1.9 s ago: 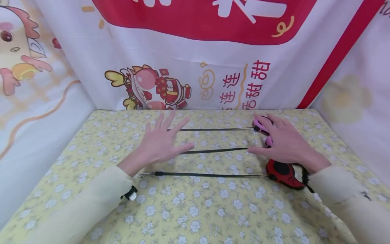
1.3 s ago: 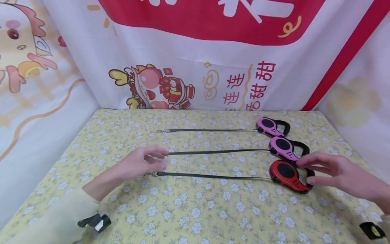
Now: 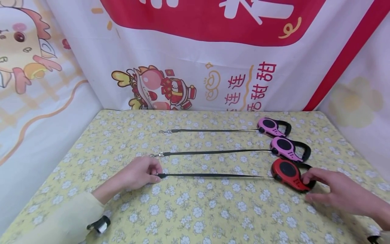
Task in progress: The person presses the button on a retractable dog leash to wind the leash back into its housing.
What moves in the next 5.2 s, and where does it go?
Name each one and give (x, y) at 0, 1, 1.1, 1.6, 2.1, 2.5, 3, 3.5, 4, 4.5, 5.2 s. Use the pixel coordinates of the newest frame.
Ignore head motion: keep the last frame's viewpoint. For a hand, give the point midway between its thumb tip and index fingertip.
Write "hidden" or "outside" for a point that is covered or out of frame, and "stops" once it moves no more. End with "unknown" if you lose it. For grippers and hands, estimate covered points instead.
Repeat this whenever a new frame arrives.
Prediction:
red retractable dog leash: (291, 174) (291, 175) (291, 174) (300, 162) (303, 140) (296, 119) (295, 118) (294, 119) (292, 118) (290, 117) (286, 119)
left hand: (158, 178) (154, 173) (152, 169) (149, 152) (154, 127) (157, 112) (156, 109) (159, 110) (162, 111) (163, 111) (168, 113)
right hand: (298, 191) (294, 186) (295, 185) (311, 176) (310, 152) (297, 133) (296, 130) (296, 131) (293, 130) (291, 130) (289, 130)

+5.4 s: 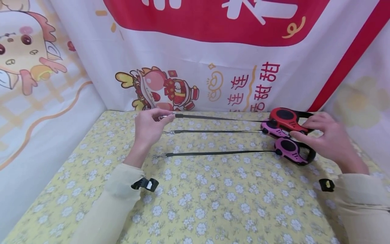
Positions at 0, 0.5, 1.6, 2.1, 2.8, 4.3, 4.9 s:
red retractable dog leash: (288, 120) (286, 121) (280, 123) (279, 124) (276, 124) (269, 125) (262, 127)
left hand: (170, 114) (172, 115) (177, 117) (181, 119) (183, 121) (190, 125) (194, 128)
right hand: (291, 132) (289, 132) (285, 134) (283, 134) (280, 136) (272, 139) (265, 140)

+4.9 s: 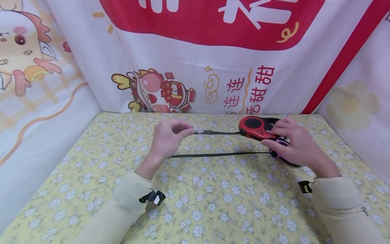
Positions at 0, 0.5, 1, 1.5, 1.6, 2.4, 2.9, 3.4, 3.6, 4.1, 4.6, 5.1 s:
red retractable dog leash: (257, 129) (250, 131) (243, 133) (241, 132) (241, 132) (241, 129) (243, 129) (269, 141) (279, 150) (289, 175) (289, 179) (291, 179)
left hand: (191, 129) (194, 132) (199, 135) (201, 136) (201, 136) (201, 136) (203, 135) (219, 137) (231, 146) (249, 165) (253, 177) (231, 167)
right hand: (261, 141) (254, 143) (249, 144) (247, 145) (247, 144) (246, 143) (249, 142) (277, 154) (287, 163) (298, 187) (297, 195) (302, 171)

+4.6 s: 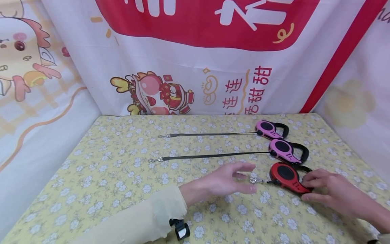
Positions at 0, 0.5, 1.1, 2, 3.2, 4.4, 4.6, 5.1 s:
pink retractable dog leash: (286, 150) (286, 150) (286, 150) (288, 149) (295, 124) (297, 114) stops
left hand: (253, 176) (231, 166) (185, 149) (168, 154) (153, 111) (148, 112) (149, 111) (151, 111)
right hand: (297, 194) (301, 170) (297, 156) (295, 157) (295, 129) (300, 128) stops

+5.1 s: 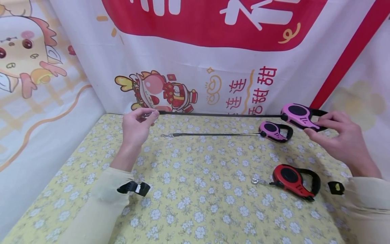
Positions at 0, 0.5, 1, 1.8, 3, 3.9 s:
pink retractable dog leash: (301, 116) (302, 116) (300, 115) (296, 115) (290, 118) (284, 120)
left hand: (155, 111) (157, 112) (161, 113) (165, 117) (172, 121) (176, 123)
right hand: (305, 129) (306, 128) (303, 128) (300, 130) (295, 132) (287, 134)

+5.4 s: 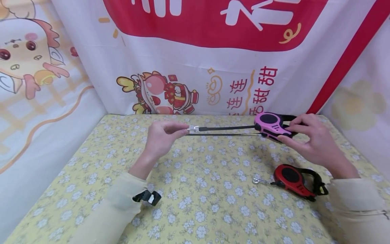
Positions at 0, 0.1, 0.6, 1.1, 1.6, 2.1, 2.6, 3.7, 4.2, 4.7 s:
pink retractable dog leash: (273, 125) (272, 125) (267, 127) (261, 128) (255, 130) (248, 132) (244, 133) (253, 129) (279, 134) (288, 149)
left hand: (185, 128) (185, 128) (188, 130) (191, 133) (196, 135) (200, 137) (201, 139) (207, 140) (227, 140) (244, 150)
right hand: (277, 137) (276, 137) (272, 139) (267, 142) (262, 142) (257, 145) (253, 146) (261, 142) (287, 147) (298, 159)

